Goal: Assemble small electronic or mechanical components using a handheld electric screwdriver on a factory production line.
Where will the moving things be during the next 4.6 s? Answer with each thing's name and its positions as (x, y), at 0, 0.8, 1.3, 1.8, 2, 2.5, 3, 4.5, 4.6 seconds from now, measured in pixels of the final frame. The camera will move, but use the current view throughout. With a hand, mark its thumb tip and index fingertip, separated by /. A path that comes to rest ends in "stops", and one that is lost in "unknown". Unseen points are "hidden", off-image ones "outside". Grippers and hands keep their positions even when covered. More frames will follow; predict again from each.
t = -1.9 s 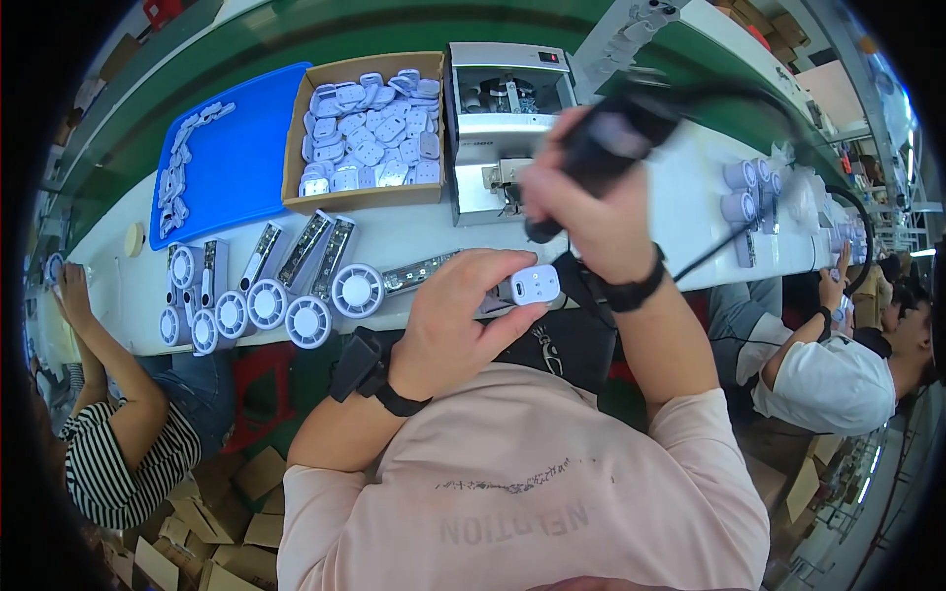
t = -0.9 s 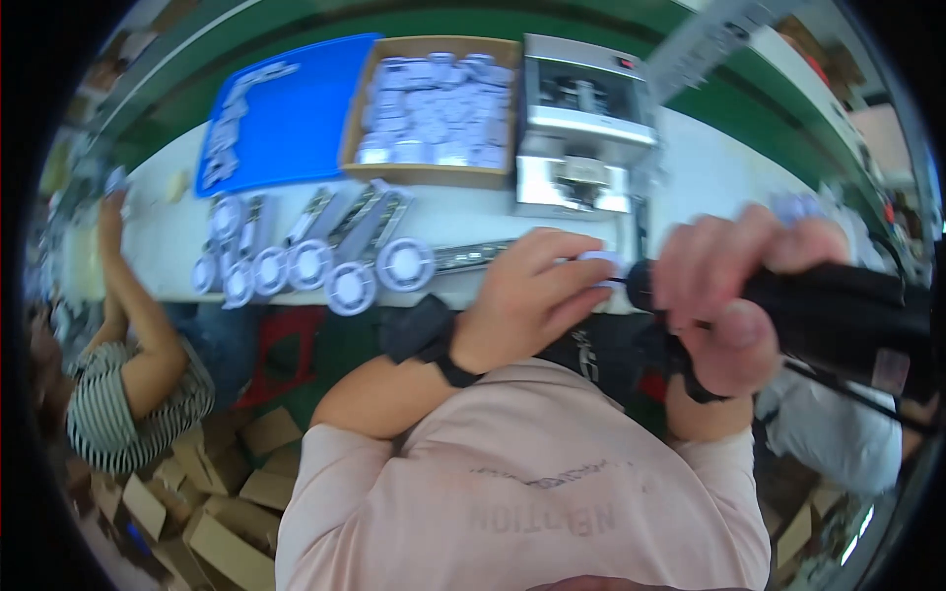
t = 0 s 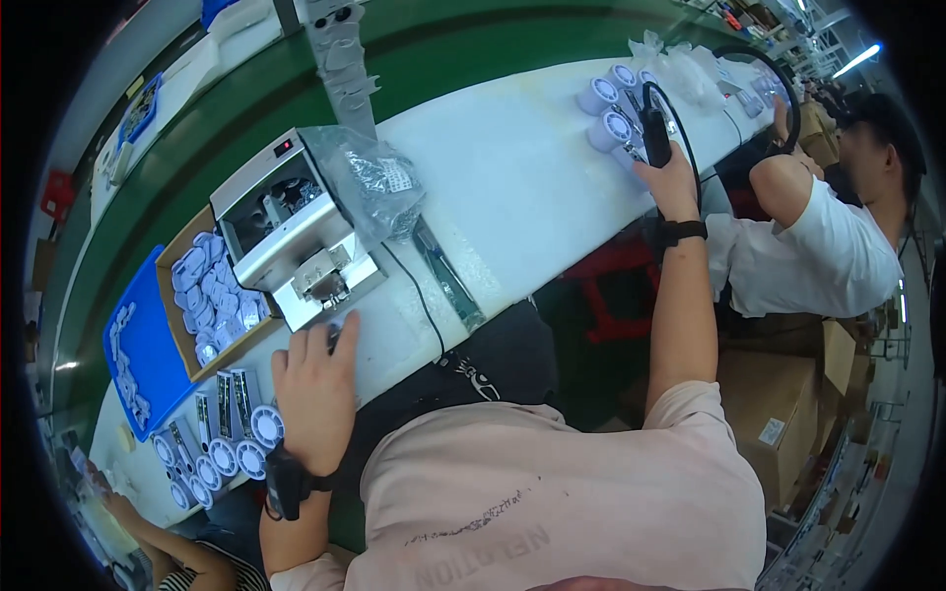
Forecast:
black corded electric screwdriver: (655, 136) (645, 232) (366, 374) (370, 348) (373, 350) (436, 285) (253, 286) (274, 508) (280, 523)
lavender handheld fan body: (331, 337) (298, 411) (286, 456) stops
lavender handheld fan body: (621, 143) (540, 254) (337, 408) (347, 390) (353, 403) (345, 419) (328, 435) (330, 416) (332, 424)
lavender rounded end cap: hidden hidden hidden (294, 396) (351, 399) (353, 431) (331, 428) (330, 410) (333, 416)
left hand: (340, 359)/(352, 318) (285, 410)/(260, 388) (225, 333)/(230, 315) (300, 407)/(285, 367) (352, 408)/(339, 378) (358, 443)/(338, 421) (351, 438)/(329, 428) (349, 421)/(324, 406) (351, 421)/(329, 407)
right hand: (637, 162)/(657, 151) (583, 255)/(604, 216) (362, 417)/(338, 364) (363, 405)/(345, 343) (371, 410)/(351, 342) (392, 364)/(370, 290) (244, 348)/(226, 300) (304, 528)/(207, 439) (319, 554)/(216, 473)

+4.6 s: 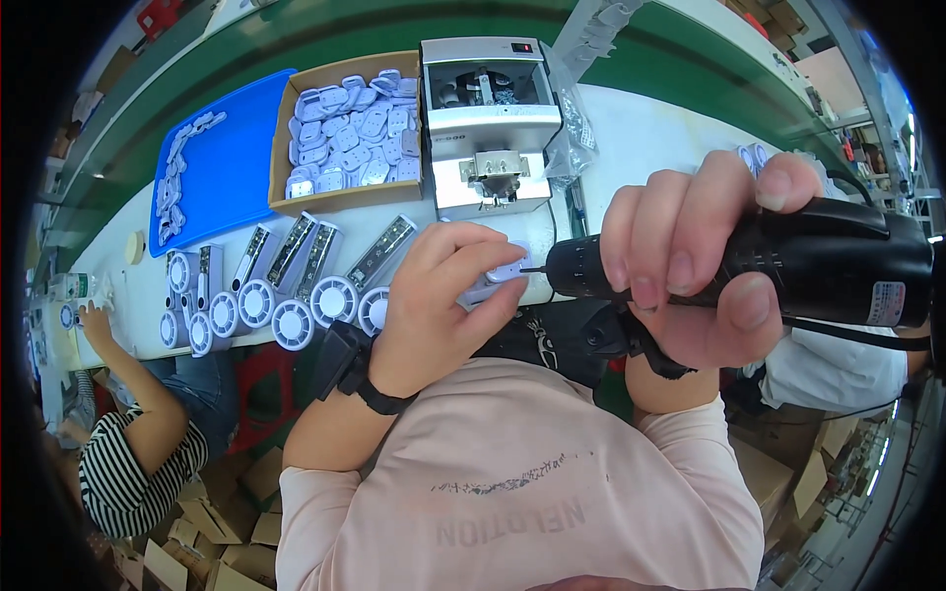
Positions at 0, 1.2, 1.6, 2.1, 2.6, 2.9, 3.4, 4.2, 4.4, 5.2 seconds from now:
black corded electric screwdriver: (757, 263) (761, 252) (757, 258) (727, 206) (732, 219) (683, 135) (602, 142) (718, 267) (722, 261) (746, 216)
lavender handheld fan body: (500, 278) (510, 268) (517, 268) (508, 278) (510, 278) (495, 283) (485, 295) (507, 277) (500, 286) (500, 273)
left hand: (519, 284)/(518, 255) (521, 282)/(526, 266) (530, 287)/(529, 262) (524, 292)/(514, 250) (534, 289)/(519, 253) (515, 304)/(494, 277) (509, 302)/(496, 264) (519, 293)/(522, 271) (517, 298)/(520, 271) (511, 293)/(509, 265)
right hand: (764, 316)/(779, 169) (785, 291)/(790, 153) (781, 305)/(783, 153) (627, 246)/(650, 100) (597, 234)/(657, 138) (557, 147)/(594, 77) (527, 164)/(544, 104) (593, 311)/(648, 180) (602, 311)/(654, 176) (684, 203)/(703, 105)

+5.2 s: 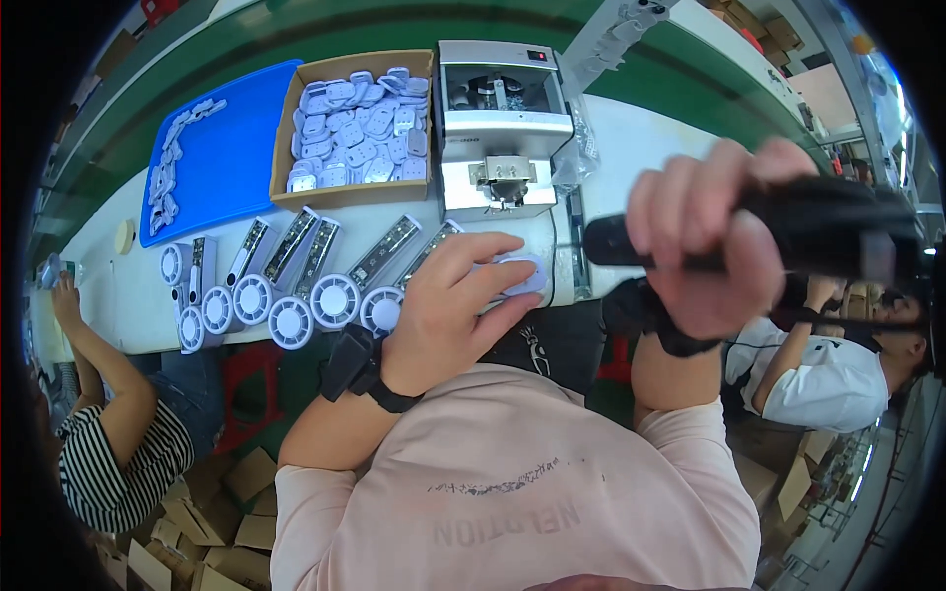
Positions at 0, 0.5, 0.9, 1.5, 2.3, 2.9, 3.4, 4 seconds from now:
black corded electric screwdriver: (761, 233) (763, 232) (784, 172) (648, 168) (642, 198) stops
lavender handheld fan body: (517, 278) (522, 279) (553, 267) (517, 285) (480, 304) (502, 290) (506, 298) (473, 304)
lavender rounded end cap: (520, 273) (533, 272) (579, 263) hidden hidden hidden hidden hidden
left hand: (526, 298)/(528, 270) (541, 289)/(539, 257) (576, 281)/(590, 248) (549, 259)/(590, 221) (461, 347)/(447, 287) (477, 323)/(482, 260) (466, 356)/(461, 286) (444, 351)/(443, 298)
right hand: (718, 220)/(739, 136) (668, 251)/(717, 168) (723, 215)/(759, 148) (646, 169)/(663, 158) (514, 308)/(500, 274) (536, 307)/(532, 266) (550, 312)/(553, 272) (348, 192)/(320, 152)

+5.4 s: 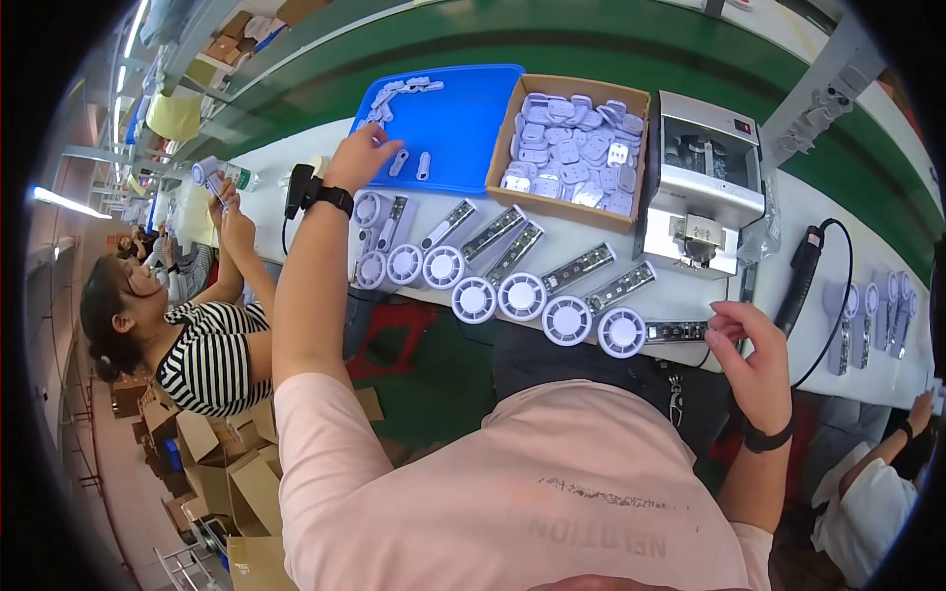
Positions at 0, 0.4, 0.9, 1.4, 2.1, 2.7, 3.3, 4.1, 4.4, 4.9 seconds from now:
lavender handheld fan body: (656, 331) (665, 325) (679, 310) (679, 310) (679, 310) (665, 317) (672, 308) (655, 313) stops
narrow lavender button panel: (398, 163) (434, 148) (690, 334) (714, 301) (678, 345) (672, 318) (683, 310) (685, 318) (662, 356) (648, 359)
left hand: (398, 151)/(389, 147) (439, 153)/(438, 138) (670, 359)/(691, 348) (699, 336)/(717, 309) (657, 359)/(669, 328) (656, 331)/(664, 314) (662, 321)/(675, 302) (664, 327)/(676, 307) (640, 358)/(652, 343) (628, 359)/(637, 345)
right hand: (714, 337)/(718, 307) (719, 330)/(723, 299) (694, 352)/(688, 325) (704, 323)/(712, 303) (698, 359)/(698, 342) (682, 327)/(690, 320) (694, 317)/(705, 306) (757, 275)/(772, 281) (754, 283)/(762, 287) (686, 316)/(678, 284)

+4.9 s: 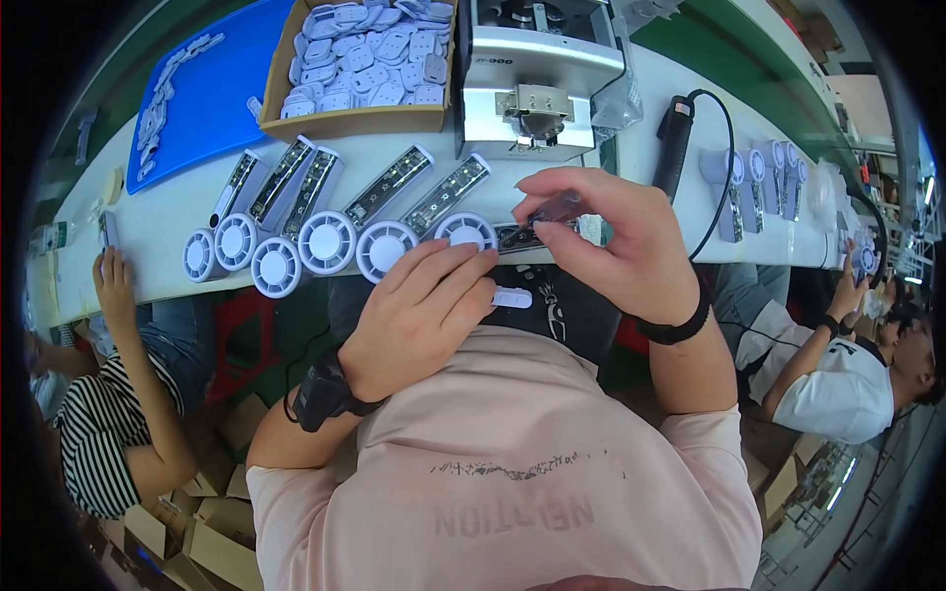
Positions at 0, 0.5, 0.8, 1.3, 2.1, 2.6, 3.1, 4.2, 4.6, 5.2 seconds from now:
lavender handheld fan body: (506, 236) (506, 236) (506, 236) (506, 236) (521, 228) (523, 232) (525, 246) (568, 247) (557, 237) (568, 249)
narrow lavender button panel: (508, 298) (514, 296) (515, 292) (516, 285) (542, 234) (537, 228) (530, 237) (589, 241) (572, 233) hidden
slim dark hand tool: (553, 210) (509, 203) (483, 190) (483, 184) (621, 156) stops
left hand: (480, 306)/(486, 285) (484, 306)/(492, 283) (484, 298)/(494, 275) (485, 294)/(494, 271) (518, 254)/(526, 229) (519, 248)/(527, 223) (505, 261)/(516, 229) (568, 274)/(586, 229) (558, 260)/(572, 216) (546, 278)/(555, 236)
right hand: (550, 229)/(527, 185) (519, 222)/(492, 190) (504, 214)/(478, 190) (511, 206)/(481, 178) (567, 258)/(558, 223) (560, 243)/(560, 227) (558, 251)/(568, 232) (591, 271)/(586, 223) (587, 263)/(578, 219) (589, 271)/(577, 221)

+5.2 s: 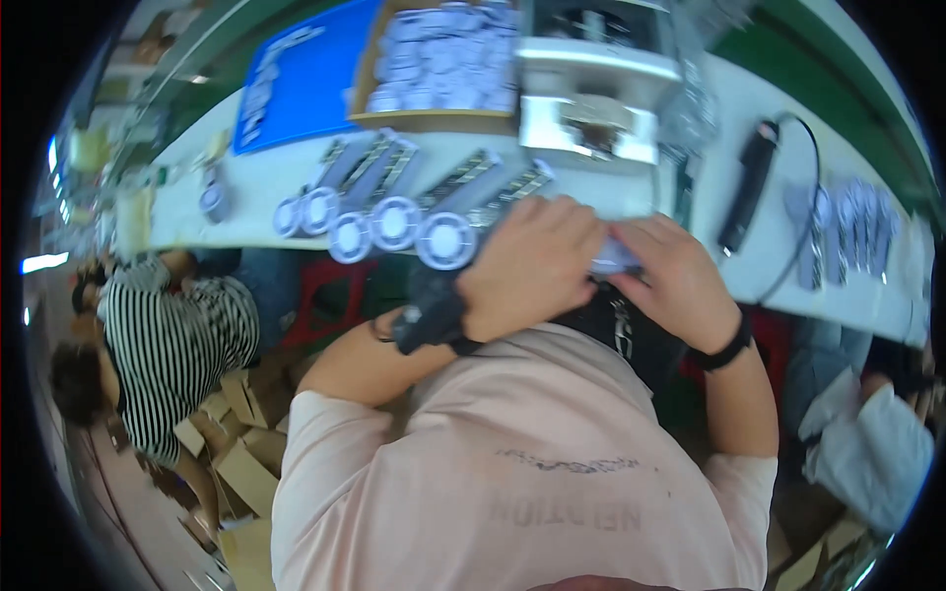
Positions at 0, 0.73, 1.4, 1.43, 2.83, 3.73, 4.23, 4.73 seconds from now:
lavender handheld fan body: (489, 208) (489, 208) (489, 208) (489, 208) (500, 199) (531, 224) (532, 222) (534, 214)
lavender handheld fan body: (606, 254) (245, 187) (233, 202) (229, 209) (245, 193) stops
narrow lavender button panel: hidden hidden hidden hidden (562, 174) (538, 219) (530, 218) (532, 211)
left hand: (584, 277)/(594, 240) (246, 199)/(238, 184) (235, 205)/(221, 193) (238, 204)/(226, 191) (482, 226)/(482, 184) (519, 235)/(519, 215) (517, 236)/(520, 209) (517, 228)/(522, 203)
right hand: (627, 279)/(618, 229) (466, 163)/(458, 127) (397, 90)/(396, 80) (390, 97)/(388, 83) (574, 194)/(566, 170) (559, 234)/(553, 215) (558, 231)/(567, 223) (564, 225)/(574, 208)

